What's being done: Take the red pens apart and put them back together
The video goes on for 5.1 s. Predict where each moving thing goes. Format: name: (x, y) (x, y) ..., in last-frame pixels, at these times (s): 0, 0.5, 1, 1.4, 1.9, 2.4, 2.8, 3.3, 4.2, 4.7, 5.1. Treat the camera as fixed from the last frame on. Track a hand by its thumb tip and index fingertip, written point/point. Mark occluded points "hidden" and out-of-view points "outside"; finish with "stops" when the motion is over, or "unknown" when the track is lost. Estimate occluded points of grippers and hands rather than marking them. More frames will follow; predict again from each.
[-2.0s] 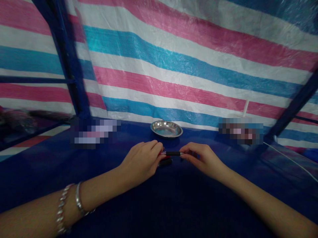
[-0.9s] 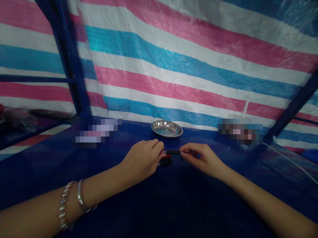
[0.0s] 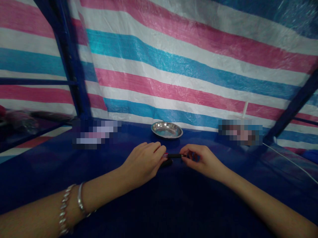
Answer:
black-grip pen: (173, 156) (174, 156) (175, 155) (174, 155) (174, 154) (154, 145) (155, 147) (156, 147) (153, 144) stops
left hand: (165, 157)/(162, 158) (166, 158)/(163, 159) (168, 159)/(163, 159) (167, 158)/(163, 159) (165, 156)/(162, 157) (147, 146)/(145, 146) (148, 147)/(145, 147) (149, 147)/(147, 145) (177, 194)/(172, 181) (170, 174)/(169, 165) (167, 169)/(165, 160)
right hand: (185, 160)/(180, 158) (185, 158)/(180, 157) (185, 158)/(181, 158) (185, 158)/(181, 158) (184, 158)/(180, 156) (185, 156)/(181, 149) (185, 156)/(181, 153) (186, 154)/(183, 154) (185, 158)/(180, 154) (188, 155)/(184, 153) (186, 159)/(183, 156)

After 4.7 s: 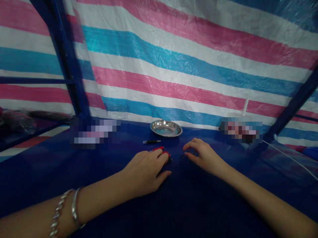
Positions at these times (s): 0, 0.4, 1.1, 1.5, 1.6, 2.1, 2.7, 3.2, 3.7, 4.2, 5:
black-grip pen: hidden (166, 160) (169, 159) (173, 154) (173, 154) (173, 155) (173, 156) (174, 156) (173, 157) (174, 158) (174, 155)
left hand: (169, 173)/(167, 163) (165, 167)/(163, 159) (165, 165)/(161, 163) (166, 160)/(162, 161) (166, 159)/(162, 161) (166, 161)/(162, 161) (166, 161)/(162, 162) (168, 163)/(163, 162) (167, 165)/(164, 163) (168, 163)/(165, 162) (168, 161)/(164, 162)
right hand: (187, 153)/(183, 151) (185, 157)/(182, 155) (183, 152)/(181, 151) (182, 152)/(180, 149) (182, 152)/(179, 149) (181, 156)/(180, 152) (181, 156)/(180, 153) (181, 157)/(180, 153) (181, 154)/(179, 155) stops

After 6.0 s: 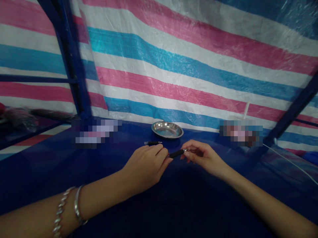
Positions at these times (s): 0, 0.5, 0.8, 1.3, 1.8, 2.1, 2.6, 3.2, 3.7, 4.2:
black-grip pen: (176, 154) (176, 155) (176, 155) (175, 155) (155, 141) (154, 142) (155, 147) hidden hidden hidden
small silver pen tip: (185, 150) hidden hidden hidden (162, 142) (161, 142) (162, 146) hidden hidden hidden
left hand: (169, 159)/(165, 160) (170, 159)/(166, 161) (170, 161)/(166, 161) (170, 161)/(165, 161) (151, 141)/(145, 141) (150, 142)/(144, 143) (151, 147)/(148, 146) (165, 161)/(164, 158) (166, 166)/(165, 160) (164, 164)/(163, 158)
right hand: (184, 154)/(182, 151) (184, 154)/(182, 152) (184, 153)/(184, 156) (184, 153)/(180, 154) (188, 148)/(186, 146) (187, 149)/(185, 148) (188, 152)/(187, 151) (191, 159)/(188, 155) (193, 158)/(188, 158) (190, 156)/(189, 156)

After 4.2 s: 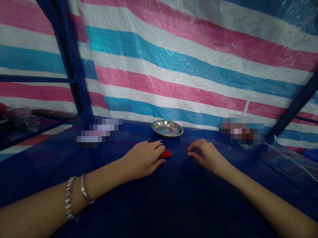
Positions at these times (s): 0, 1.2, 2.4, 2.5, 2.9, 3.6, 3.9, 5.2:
red-grip pen: (165, 155) (171, 153) (173, 152) stops
left hand: (164, 161)/(163, 155) (166, 157)/(162, 158) (167, 156)/(163, 158) stops
right hand: (189, 153)/(188, 154) (186, 149)/(184, 149) (182, 154)/(182, 150) (182, 156)/(182, 151) (182, 154)/(181, 153) (181, 153)/(180, 146) (182, 154)/(182, 152) (182, 153)/(182, 153)

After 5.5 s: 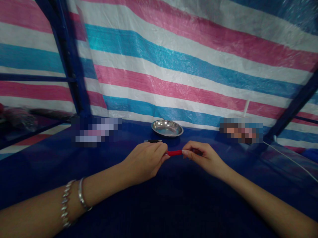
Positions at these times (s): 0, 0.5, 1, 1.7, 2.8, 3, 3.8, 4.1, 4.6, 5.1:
red-grip pen: (174, 153) (174, 153) (174, 153) (155, 141) (155, 146) (156, 146) hidden hidden hidden hidden
left hand: (167, 156)/(163, 158) (167, 156)/(163, 158) (168, 156)/(163, 158) (152, 142)/(148, 144) (152, 146)/(149, 146) (155, 148)/(153, 147) (160, 154)/(156, 149) (160, 155)/(159, 149) (162, 159)/(159, 157) (162, 160)/(159, 157)
right hand: (183, 152)/(183, 157) (183, 152)/(185, 160) (183, 152)/(185, 160) (190, 143)/(188, 144) (192, 148)/(192, 147) (191, 151)/(191, 149) (192, 156)/(193, 155) (193, 158)/(193, 156) (193, 156)/(192, 154) (191, 155)/(190, 154)

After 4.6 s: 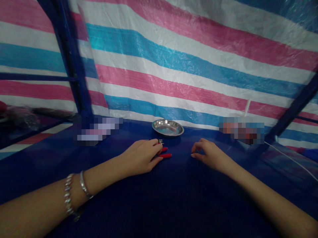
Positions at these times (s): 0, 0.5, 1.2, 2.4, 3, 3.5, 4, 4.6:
red-grip pen: (165, 155) (165, 156) (169, 153) (174, 154) stops
right hand: (193, 155)/(193, 153) (192, 154)/(191, 153) (185, 153)/(184, 152) (182, 158)/(183, 153) stops

